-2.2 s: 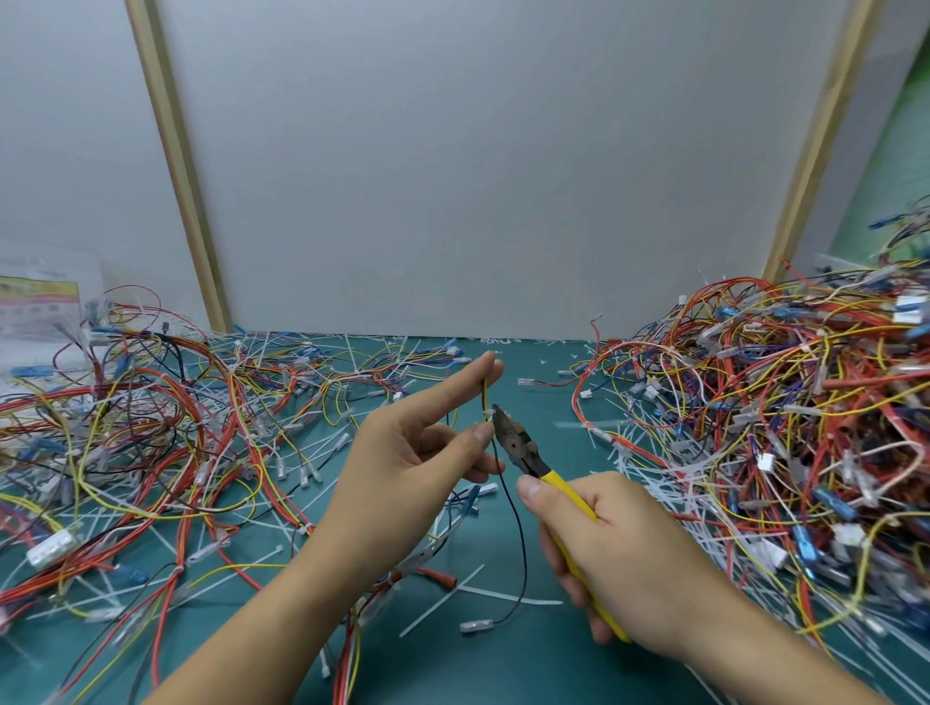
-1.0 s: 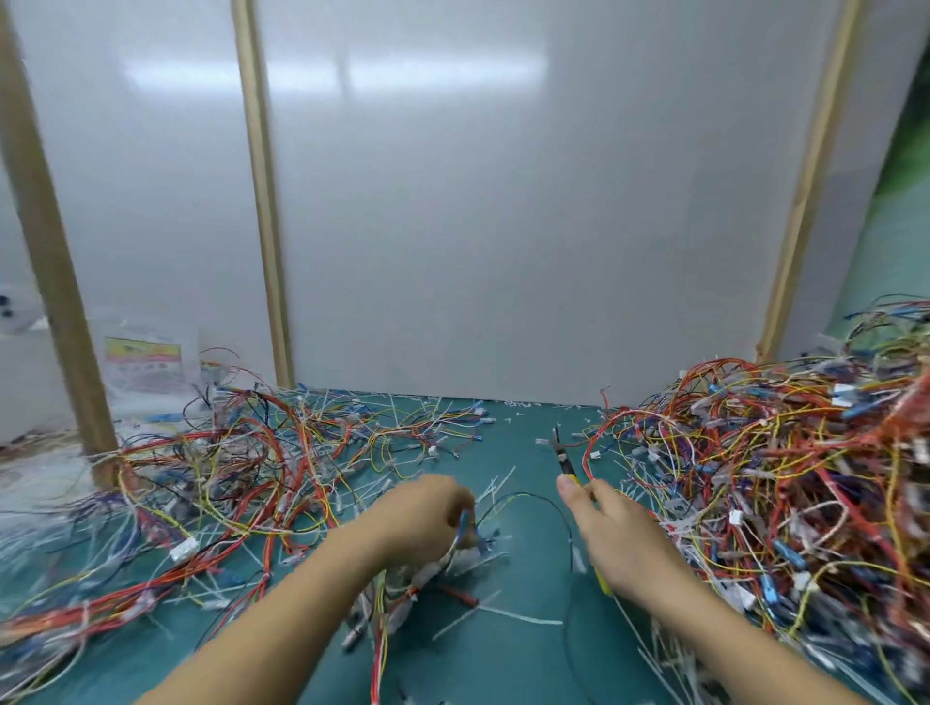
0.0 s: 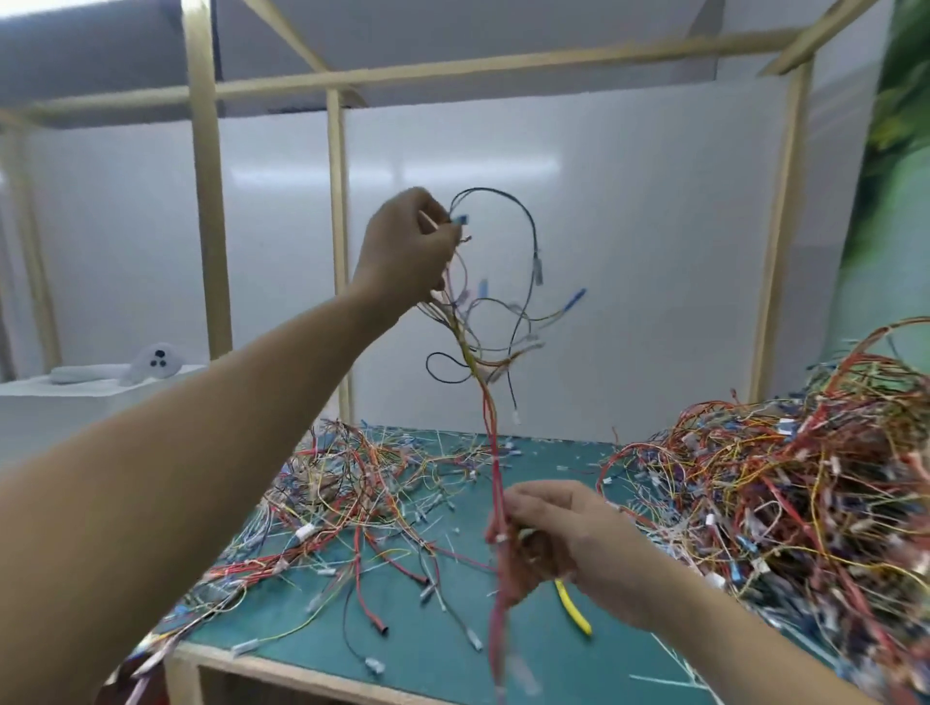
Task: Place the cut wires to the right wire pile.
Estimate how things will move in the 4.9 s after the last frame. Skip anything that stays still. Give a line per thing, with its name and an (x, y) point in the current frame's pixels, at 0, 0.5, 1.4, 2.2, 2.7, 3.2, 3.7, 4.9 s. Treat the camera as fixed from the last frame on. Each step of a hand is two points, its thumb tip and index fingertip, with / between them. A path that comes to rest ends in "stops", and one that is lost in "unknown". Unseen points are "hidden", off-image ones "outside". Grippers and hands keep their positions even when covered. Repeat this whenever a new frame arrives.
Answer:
red multicolored wire harness: (487, 400) (603, 411) (453, 316) (428, 368) (484, 413) (509, 539) (466, 559) hidden
left hand: (453, 221)/(448, 229) (483, 407)/(490, 419) (511, 343)/(478, 329) (440, 349)/(411, 347) (492, 499)/(495, 506) (530, 570)/(516, 543) (468, 623)/(477, 589) (558, 458)/(565, 436)
right hand: (496, 503)/(484, 535) (658, 384)/(637, 415) (587, 397)/(537, 456) (597, 367)/(574, 382) (646, 400)/(632, 405) (605, 531)/(586, 547) (546, 522)/(549, 528) (703, 341)/(732, 338)

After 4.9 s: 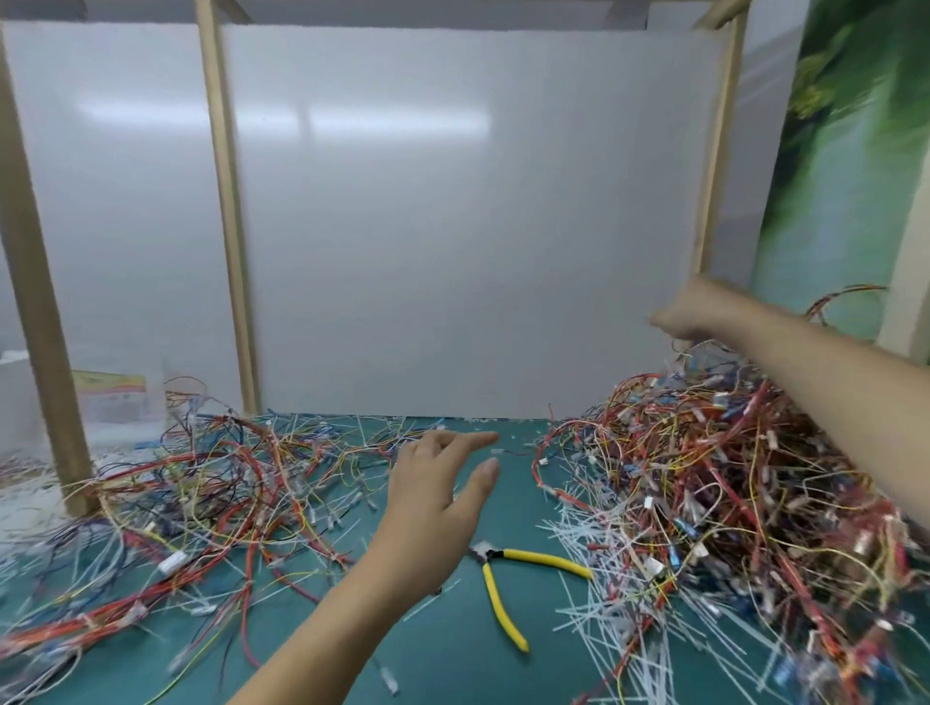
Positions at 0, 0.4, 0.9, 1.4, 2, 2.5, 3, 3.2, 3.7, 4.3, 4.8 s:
red multicolored wire harness: hidden (338, 562) (291, 523) (347, 431) (380, 424) (349, 479) (366, 494) (404, 474) (403, 386) (404, 447) (476, 286)
tangled bunch of colored wires: (218, 501) (218, 501) (218, 501) (218, 501) (218, 501) (218, 501) (218, 501) (218, 501) (218, 501) (165, 513) (185, 513)
left hand: (491, 457)/(499, 428) (326, 523)/(326, 519) (271, 529)/(268, 505) (220, 518)/(236, 482) (296, 441)/(324, 436) (324, 398)/(330, 404) (367, 497)/(379, 473) (334, 502)/(344, 467) (282, 443)/(255, 420) (269, 429)/(279, 440) (204, 430)/(205, 442)
right hand: (649, 311)/(676, 307) (361, 540)/(366, 552) (300, 519)/(314, 524) (365, 411)/(359, 421) (386, 424)/(387, 431) (363, 485)/(361, 495) (379, 472)/(372, 483) (411, 444)/(400, 454) (394, 337)/(386, 352) (406, 409)/(413, 426) (502, 210)/(485, 235)

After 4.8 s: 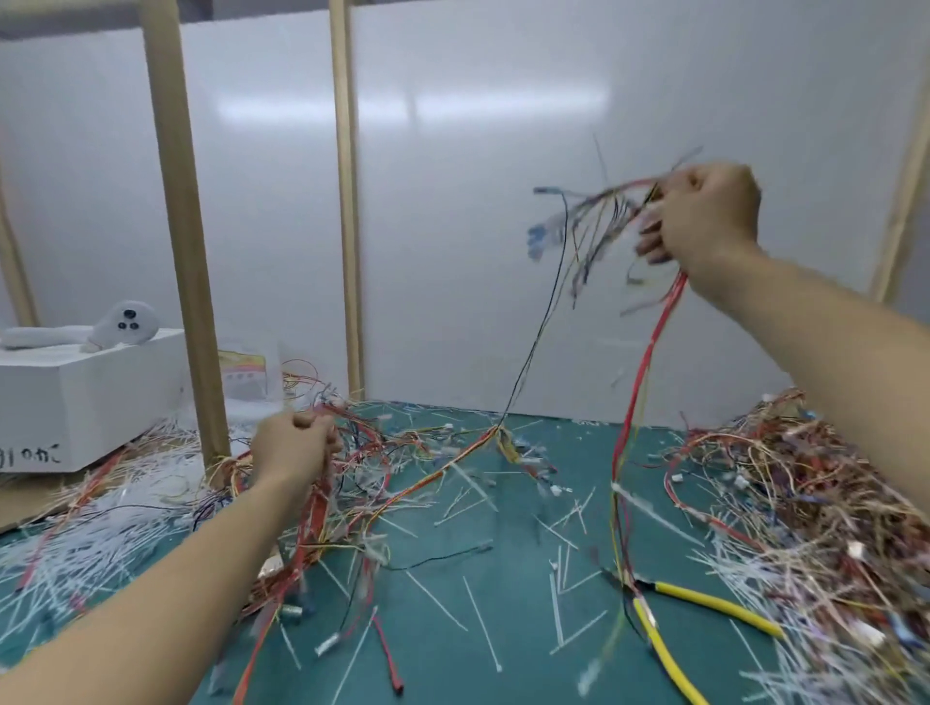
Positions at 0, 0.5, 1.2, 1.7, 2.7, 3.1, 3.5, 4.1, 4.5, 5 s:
red multicolored wire harness: (654, 269) (614, 333) (645, 369) (621, 257) (485, 509) (506, 516) stops
red multicolored wire harness: hidden hidden hidden hidden hidden hidden hidden hidden (372, 350) (452, 436)
tangled bunch of colored wires: (320, 501) (311, 500) (323, 487) (325, 489) (331, 523) (304, 517) (327, 444) (365, 557) (330, 536) (347, 553)
left hand: (331, 416)/(331, 428) (533, 514)/(529, 499) (302, 356)/(313, 350) (542, 471)/(547, 447) (398, 415)/(404, 419) (286, 458)/(286, 452) (366, 242)/(372, 264) (392, 502)/(371, 509) (379, 297)/(385, 307) (442, 425)/(454, 435)
right hand: (678, 179)/(656, 209) (622, 266)/(600, 290) (692, 310)/(691, 351) (658, 165)/(634, 189) (446, 467)/(448, 432) (459, 494)/(452, 495) (454, 421)/(453, 422) (454, 418)/(471, 438) (409, 365)/(405, 393) (446, 374)/(462, 425)

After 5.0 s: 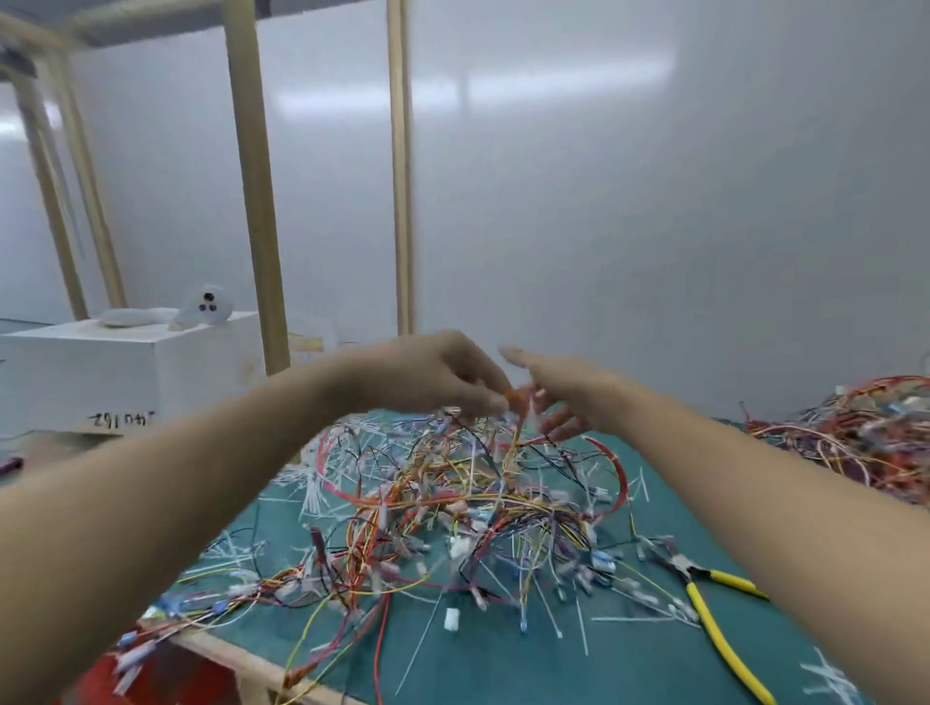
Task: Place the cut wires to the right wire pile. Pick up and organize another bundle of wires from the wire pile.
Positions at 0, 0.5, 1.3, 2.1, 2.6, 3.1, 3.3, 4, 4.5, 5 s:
red multicolored wire harness: (574, 487) (574, 487) (580, 474) (459, 419) stops
red multicolored wire harness: (509, 414) (528, 343) (614, 260) (809, 184) (680, 344) (643, 486) (649, 491) (670, 475) (668, 474) (664, 482)
tangled bunch of colored wires: (414, 516) (415, 518) (380, 470) (349, 447) stops
left hand: (503, 401)/(514, 412) (505, 511)/(504, 426) (585, 545)/(603, 478) (568, 544)/(581, 504) (639, 390)/(638, 415) (702, 570)/(677, 554) (668, 540)/(662, 540) (653, 485)/(674, 450) (667, 472)/(691, 487) (665, 474)/(680, 508)
right hand: (502, 355)/(516, 406) (537, 281)/(528, 285) (647, 141)/(620, 138) outside (718, 227)/(707, 224) (681, 459)/(683, 440) (701, 475)/(690, 466) (649, 493)/(643, 506) (665, 484)/(647, 516) (689, 469)/(684, 493)

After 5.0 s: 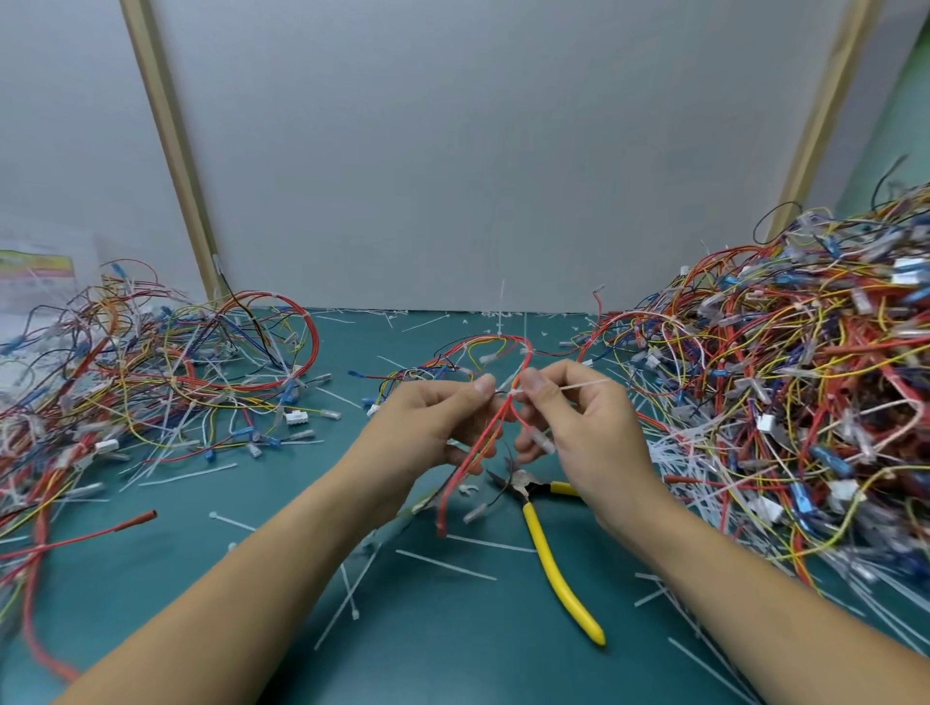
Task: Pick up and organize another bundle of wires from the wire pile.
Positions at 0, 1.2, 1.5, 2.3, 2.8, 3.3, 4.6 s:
red multicolored wire harness: (497, 392) (494, 388) (491, 396) (492, 409) (475, 422) (472, 423) (466, 414)
left hand: (497, 383)/(513, 421) (492, 422)/(509, 414) (487, 435)/(514, 428) (489, 388)/(513, 434) (511, 433)/(496, 437) (504, 452)/(501, 456) (489, 398)/(473, 419)
right hand: (527, 372)/(522, 401) (505, 389)/(534, 459) (497, 401)/(528, 471) (458, 462)/(493, 522) (510, 380)/(524, 442) (500, 420)/(506, 422) (548, 363)/(552, 393)

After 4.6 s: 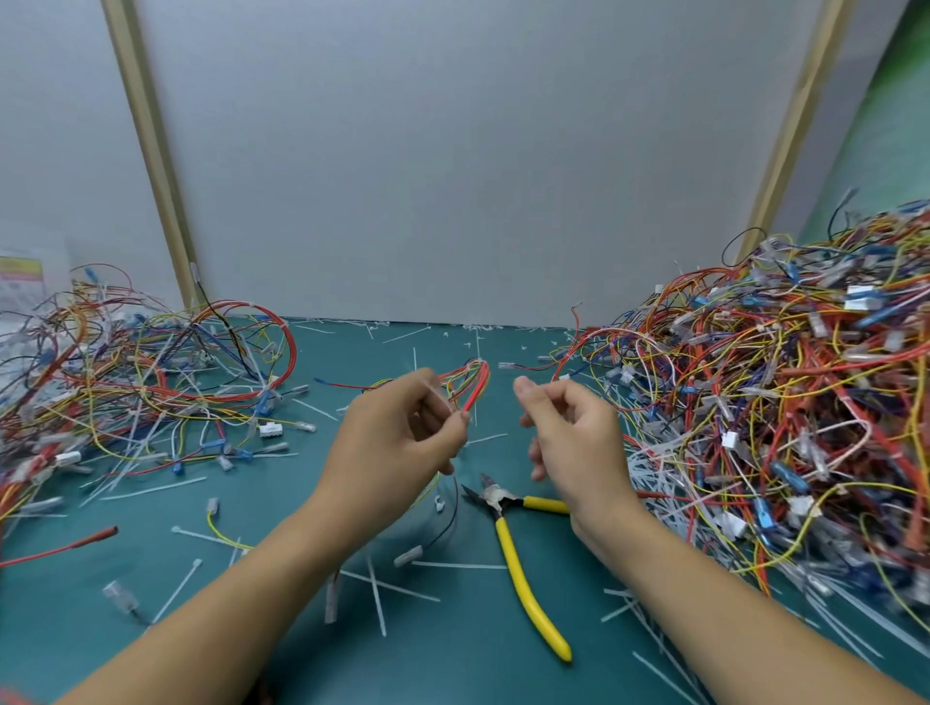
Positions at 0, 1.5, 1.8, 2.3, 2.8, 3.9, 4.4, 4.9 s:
red multicolored wire harness: (436, 429) (465, 465) (466, 465) (462, 468) (463, 472) (478, 470) (485, 481) (486, 482)
left hand: (460, 414)/(442, 434) (463, 424)/(448, 405) (473, 411)/(459, 382) (472, 421)/(467, 388) (471, 421)/(471, 388) (504, 475)/(503, 442) (476, 420)/(485, 426) (478, 412)/(469, 406)
right hand: (519, 379)/(523, 408) (479, 408)/(478, 424) (476, 407)/(472, 415) (485, 416)/(487, 428) (493, 411)/(498, 428) (486, 391)/(488, 384) (505, 384)/(500, 384) (496, 388)/(492, 385)

